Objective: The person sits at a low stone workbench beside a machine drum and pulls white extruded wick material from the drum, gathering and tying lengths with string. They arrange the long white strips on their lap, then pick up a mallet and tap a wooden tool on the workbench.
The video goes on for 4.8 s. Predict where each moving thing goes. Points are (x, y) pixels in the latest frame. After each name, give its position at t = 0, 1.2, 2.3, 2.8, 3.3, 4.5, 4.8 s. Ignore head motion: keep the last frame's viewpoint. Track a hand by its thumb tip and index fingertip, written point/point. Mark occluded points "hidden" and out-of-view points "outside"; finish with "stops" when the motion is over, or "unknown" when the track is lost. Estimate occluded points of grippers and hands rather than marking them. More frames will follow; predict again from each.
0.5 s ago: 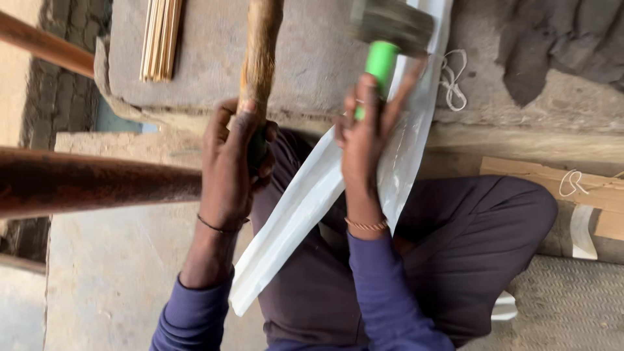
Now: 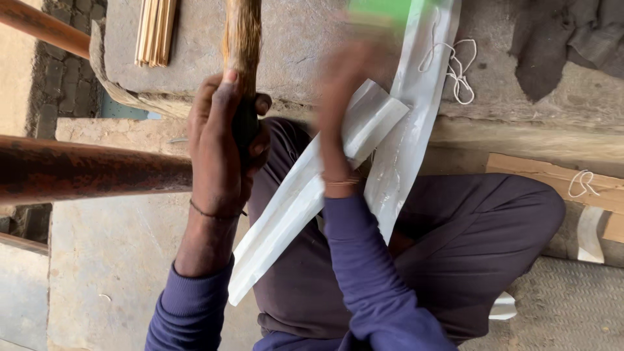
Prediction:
wooden stick tool with green end: (243, 54) (251, 57) (275, 41) (262, 37) (240, 52) (294, 56) (295, 61)
mallet with green handle: (378, 12) (557, 52) hidden hidden (570, 5) outside outside
left hand: (219, 90)/(236, 92) (236, 84)/(246, 77) (274, 97)/(296, 109) (265, 88)/(282, 100) (244, 81)/(257, 87) (281, 75)/(313, 92) (289, 95)/(316, 109)
right hand: (395, 32)/(443, 6) (487, 39)/(517, 34) outside outside (460, 2)/outside (369, 30)/(396, 18) (378, 9)/(405, 19)

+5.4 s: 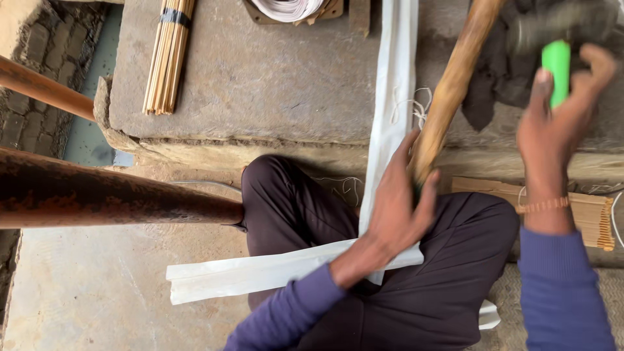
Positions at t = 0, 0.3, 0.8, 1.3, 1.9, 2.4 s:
wooden stick tool with green end: (450, 88) (483, 51) (497, 40) stops
mallet with green handle: (558, 47) (540, 23) (546, 18) stops
left hand: (432, 177)/(409, 136) (484, 136)/(480, 88) (458, 105)/(457, 57) outside outside outside
right hand: (542, 85)/(576, 63) (525, 72)/(552, 39) (487, 45)/(497, 30) (370, 60)/(411, 23) (358, 28)/outside (360, 38)/(373, 6)

